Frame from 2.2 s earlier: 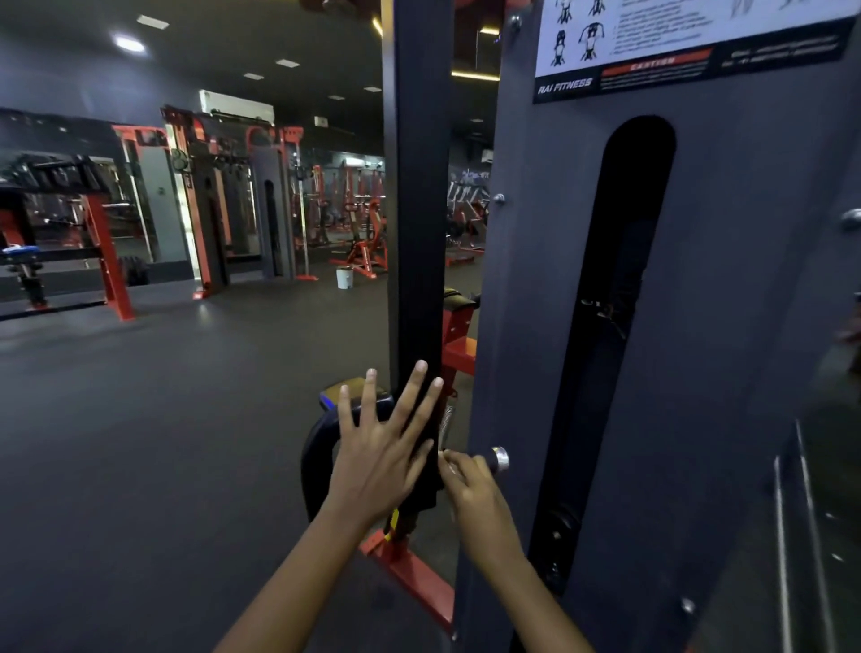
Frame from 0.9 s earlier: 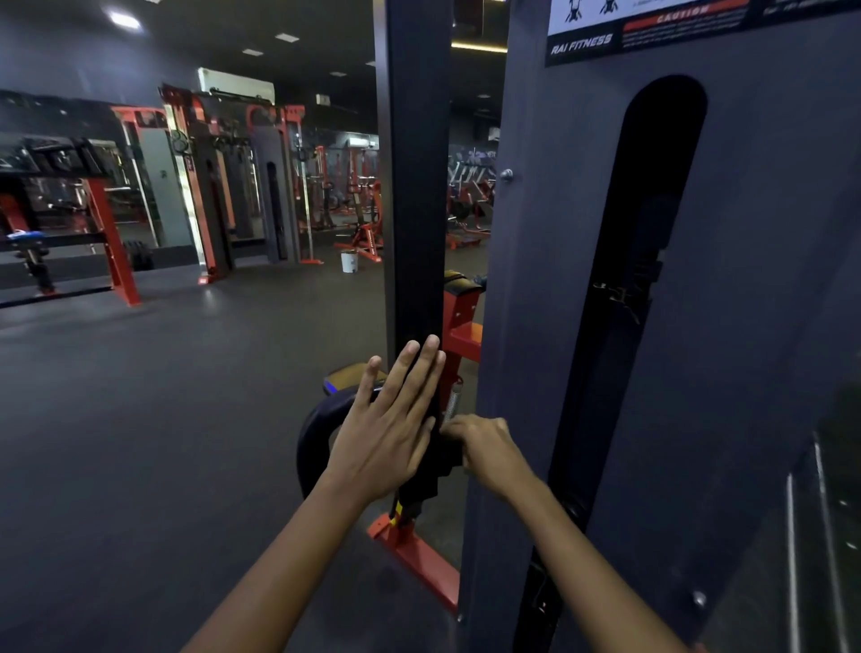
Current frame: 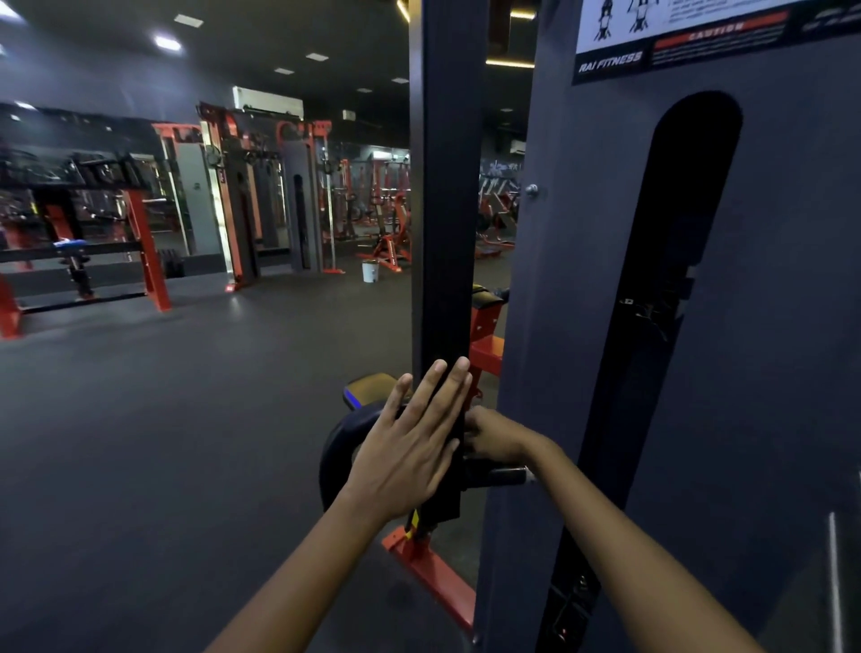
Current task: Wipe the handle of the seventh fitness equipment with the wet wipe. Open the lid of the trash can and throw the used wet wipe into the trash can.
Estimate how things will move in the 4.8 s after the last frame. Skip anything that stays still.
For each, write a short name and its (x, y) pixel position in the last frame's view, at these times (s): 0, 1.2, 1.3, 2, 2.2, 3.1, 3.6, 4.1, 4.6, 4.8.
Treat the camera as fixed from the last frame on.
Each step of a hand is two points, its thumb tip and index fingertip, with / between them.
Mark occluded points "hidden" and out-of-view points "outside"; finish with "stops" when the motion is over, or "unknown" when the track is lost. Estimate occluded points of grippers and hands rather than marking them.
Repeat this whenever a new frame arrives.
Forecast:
white wet wipe: hidden (476, 518) (475, 508) (555, 471) (530, 469) (336, 433) (167, 448) (150, 406) (220, 338) (246, 309)
left hand: (456, 434)/(461, 372) (452, 437)/(461, 376) (451, 437)/(460, 376) (447, 437)/(457, 370) (445, 438)/(459, 372) (260, 428)/(230, 383) (66, 472)/(36, 452) (46, 419)/(29, 406) (161, 339)/(150, 332) (192, 313)/(182, 307)
right hand: (463, 441)/(460, 449) (476, 530)/(471, 519) (473, 515)/(471, 496) (557, 480)/(549, 474) (530, 460)/(528, 466) (331, 427)/(330, 428) (179, 434)/(184, 442) (159, 388)/(164, 395) (226, 329)/(228, 334) (250, 301)/(253, 306)

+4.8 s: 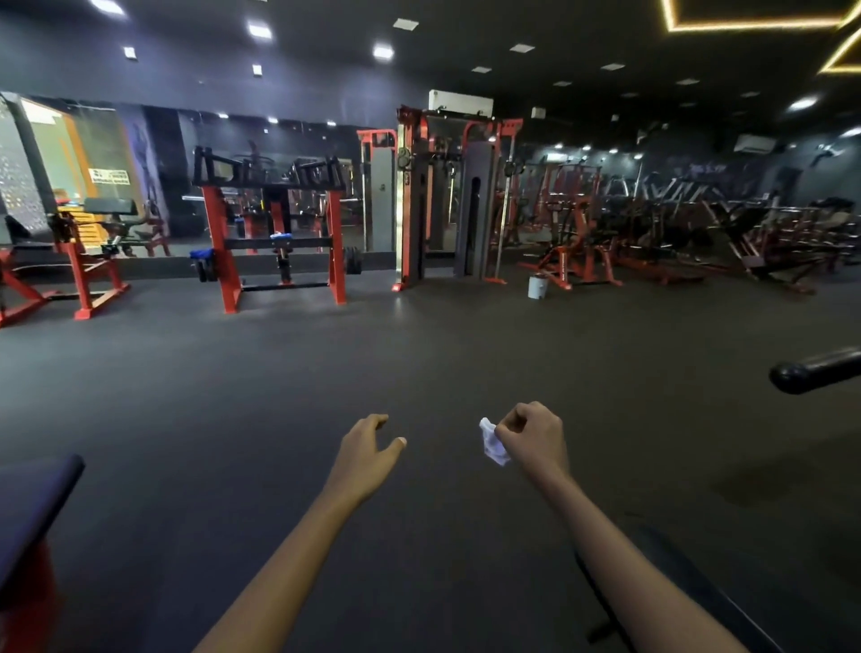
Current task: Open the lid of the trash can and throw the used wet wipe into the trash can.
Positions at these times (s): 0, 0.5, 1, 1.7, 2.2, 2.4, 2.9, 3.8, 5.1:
white wet wipe: (494, 442) (493, 347) (497, 318) (525, 281) (537, 263) (542, 260) (552, 250) (553, 236) (563, 230)
left hand: (403, 438)/(387, 414) (434, 342)/(424, 332) (457, 314)/(451, 310) (497, 277)/(492, 275) (512, 261)/(509, 259) (518, 259)/(515, 257) (531, 247)/(528, 246) (538, 237)/(536, 236) (551, 232)/(550, 231)
right hand: (501, 425)/(508, 438) (498, 335)/(500, 340) (504, 313)/(503, 315) (529, 276)/(529, 277) (540, 261)/(540, 261) (543, 258)/(544, 259) (554, 247)/(554, 247) (555, 235)/(555, 235) (565, 228)/(565, 227)

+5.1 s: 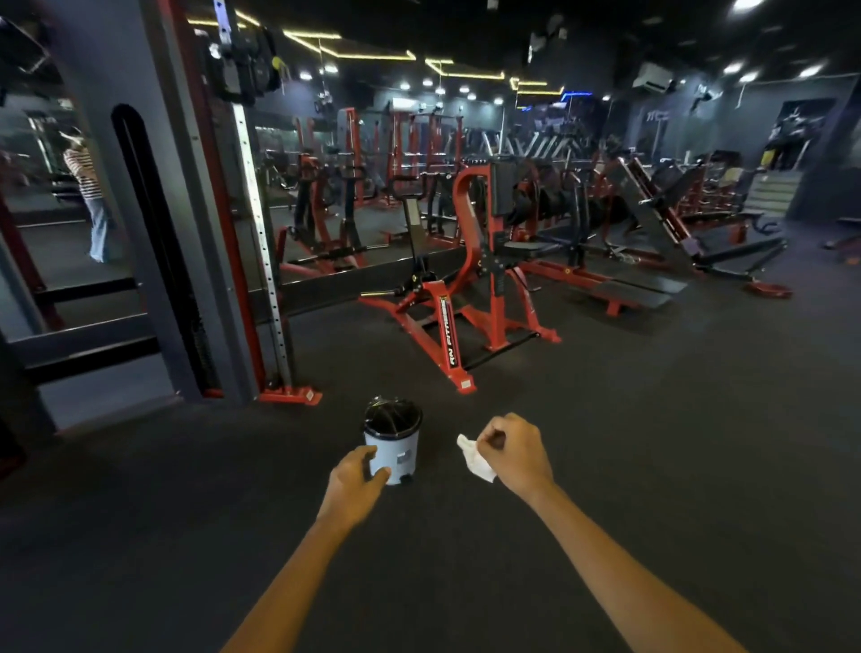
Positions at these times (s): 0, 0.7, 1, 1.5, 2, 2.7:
white wet wipe: (475, 458) (456, 334) (440, 324) (413, 319) (398, 318) (392, 316)
left hand: (389, 462)/(379, 439) (410, 349)/(404, 343) (399, 332)/(394, 328) (381, 330)/(374, 330) (370, 326)/(363, 326) (366, 324)/(358, 324)
right hand: (485, 432)/(485, 438) (461, 328)/(461, 329) (443, 318)/(442, 320) (415, 317)/(415, 312) (400, 316)/(399, 313) (394, 315)/(393, 311)

